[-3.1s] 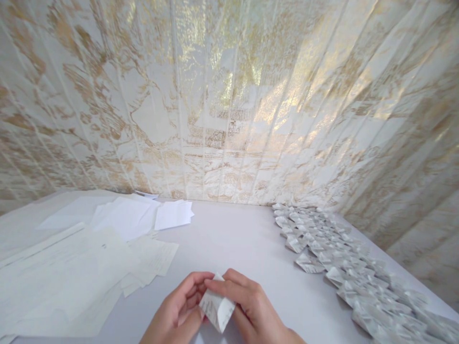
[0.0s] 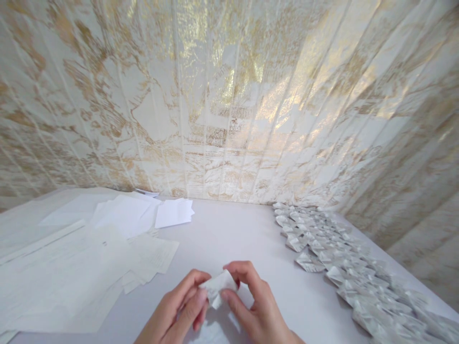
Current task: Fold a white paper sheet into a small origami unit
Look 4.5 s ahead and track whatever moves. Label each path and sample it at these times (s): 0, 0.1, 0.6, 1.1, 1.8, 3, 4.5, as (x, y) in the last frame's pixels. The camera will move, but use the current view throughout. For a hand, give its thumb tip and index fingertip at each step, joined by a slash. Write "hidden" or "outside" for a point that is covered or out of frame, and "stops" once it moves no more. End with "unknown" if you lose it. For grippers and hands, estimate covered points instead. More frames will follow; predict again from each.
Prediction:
folded white printed paper: (218, 289) (223, 291) (212, 304) (211, 307) (210, 297) (211, 307) (218, 311)
right hand: (227, 292)/(225, 277) (229, 291)/(227, 296) (232, 294)/(219, 298) (214, 312)/(216, 300) (218, 299)/(221, 297) (210, 306)/(217, 296) (222, 291)/(234, 317)

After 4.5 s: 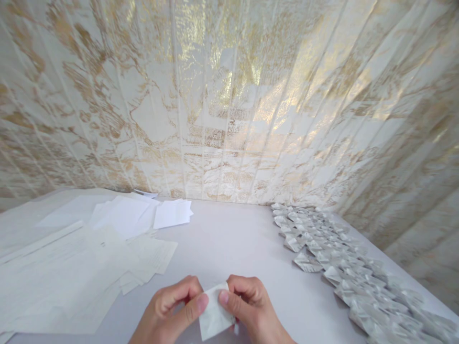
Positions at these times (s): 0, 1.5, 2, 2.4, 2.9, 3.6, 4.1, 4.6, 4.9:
folded white printed paper: (215, 312) (210, 307) (210, 308) (210, 311) (207, 315) (208, 310) (212, 307) (218, 302) (216, 299)
right hand: (219, 291)/(231, 317) (220, 300)/(220, 302) (220, 296)/(220, 303) (217, 303)/(216, 301) (214, 304)/(216, 310) (219, 297)/(216, 293) (233, 303)/(220, 289) (213, 319)/(214, 302) (231, 299)/(221, 301)

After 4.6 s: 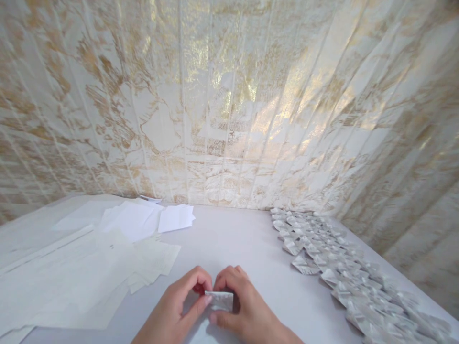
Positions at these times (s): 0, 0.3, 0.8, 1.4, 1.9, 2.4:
left hand: (210, 290)/(207, 299) (199, 303)/(207, 290) (203, 301)/(203, 306) (205, 290)/(212, 297) (204, 295)/(212, 298) (207, 292)/(210, 300)
right hand: (215, 317)/(216, 301) (232, 299)/(222, 299) (226, 311)/(224, 306) (226, 297)/(225, 291) (239, 301)/(225, 288) (223, 305)/(213, 292)

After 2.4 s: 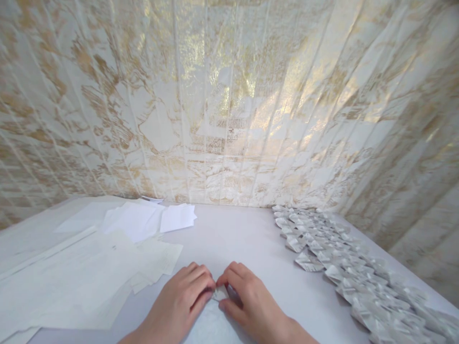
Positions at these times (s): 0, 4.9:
folded white printed paper: (219, 293) (227, 272)
left hand: (210, 291)/(213, 299) (226, 267)/(224, 281)
right hand: (226, 304)/(215, 291) (223, 287)/(218, 276)

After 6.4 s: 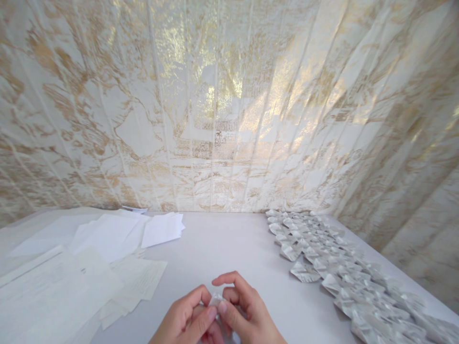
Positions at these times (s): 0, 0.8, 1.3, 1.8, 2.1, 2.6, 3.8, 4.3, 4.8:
folded white printed paper: (217, 303) (216, 305) (217, 295) (216, 301) (214, 299) (211, 303) (214, 288) (218, 294) (216, 282)
right hand: (219, 304)/(211, 290) (222, 295)/(208, 288) (228, 291)/(218, 287) (217, 294)/(221, 303) (219, 290)/(222, 302) (216, 294)/(224, 308) (226, 284)/(224, 293) (217, 294)/(228, 305) (225, 279)/(217, 286)

